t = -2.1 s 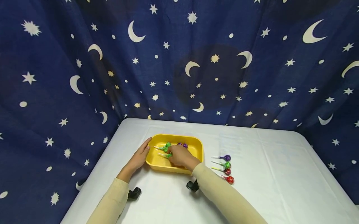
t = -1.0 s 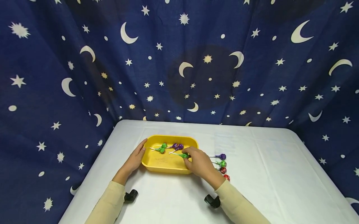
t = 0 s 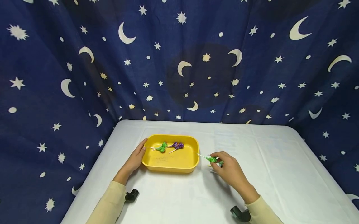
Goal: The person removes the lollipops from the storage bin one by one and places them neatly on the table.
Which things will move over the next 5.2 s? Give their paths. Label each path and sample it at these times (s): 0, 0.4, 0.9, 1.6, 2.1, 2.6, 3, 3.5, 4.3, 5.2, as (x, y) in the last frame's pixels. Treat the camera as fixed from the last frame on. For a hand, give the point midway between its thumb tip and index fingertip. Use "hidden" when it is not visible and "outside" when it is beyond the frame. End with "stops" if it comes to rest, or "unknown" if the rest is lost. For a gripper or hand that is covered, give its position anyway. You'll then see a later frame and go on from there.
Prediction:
green lollipop: (213, 160) (221, 169) (226, 179) (226, 184) stops
right hand: (217, 161) (225, 169) (231, 181) (232, 184) (231, 179) (217, 165) (205, 155) (192, 149) (188, 148) (184, 149)

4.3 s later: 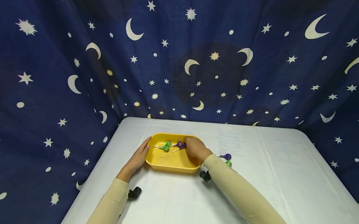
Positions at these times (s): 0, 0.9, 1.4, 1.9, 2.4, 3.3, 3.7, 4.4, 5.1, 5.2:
purple lollipop: (184, 146) (183, 148) (187, 147) (195, 149) (207, 150) (238, 155) (244, 158) (248, 161) (246, 165) (246, 165)
right hand: (192, 148) (188, 149) (192, 148) (200, 150) (213, 151) (245, 156) (250, 159) (255, 163) (256, 161) (255, 160)

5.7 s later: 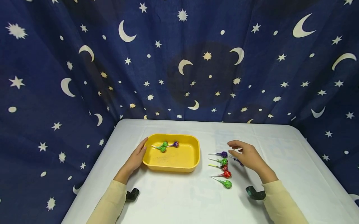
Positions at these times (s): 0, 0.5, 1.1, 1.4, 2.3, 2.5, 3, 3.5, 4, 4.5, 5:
purple lollipop: (176, 144) (176, 144) (176, 144) (176, 144) (176, 144) (176, 147) (178, 147) (183, 147) (190, 147) (201, 147) (218, 150)
right hand: (234, 148) (216, 144) (193, 143) (189, 143) (181, 147) (181, 148) (184, 149) (187, 149) (195, 149) (206, 149) (223, 152)

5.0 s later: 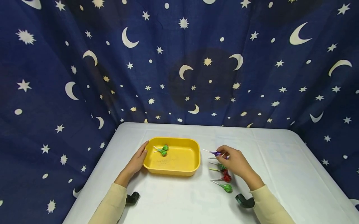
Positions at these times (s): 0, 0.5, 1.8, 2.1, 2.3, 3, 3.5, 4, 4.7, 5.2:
purple lollipop: (218, 154) (229, 160) (245, 171) (246, 171) (247, 172) hidden hidden (245, 173) stops
right hand: (223, 155) (235, 162) (252, 173) (252, 174) (252, 173) (237, 161) (217, 153) (201, 149) (182, 149) (171, 151)

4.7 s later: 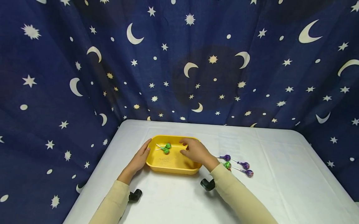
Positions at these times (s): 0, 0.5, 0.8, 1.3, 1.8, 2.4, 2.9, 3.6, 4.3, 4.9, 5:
green lollipop: (166, 151) (166, 151) (166, 151) (166, 150) (168, 150) (178, 149) (189, 151) (209, 155) (237, 166) (251, 176) (252, 178)
right hand: (185, 148) (174, 150) (172, 151) (171, 152) (174, 151) (182, 150) (193, 152) (213, 156) (242, 166) (255, 178) (256, 180)

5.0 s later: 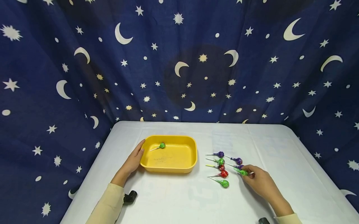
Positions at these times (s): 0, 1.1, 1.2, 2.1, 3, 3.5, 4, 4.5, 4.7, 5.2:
right hand: (249, 174) (251, 175) (249, 173) (220, 157) (191, 146) (180, 142) (170, 142) (166, 143) (167, 145) (169, 149)

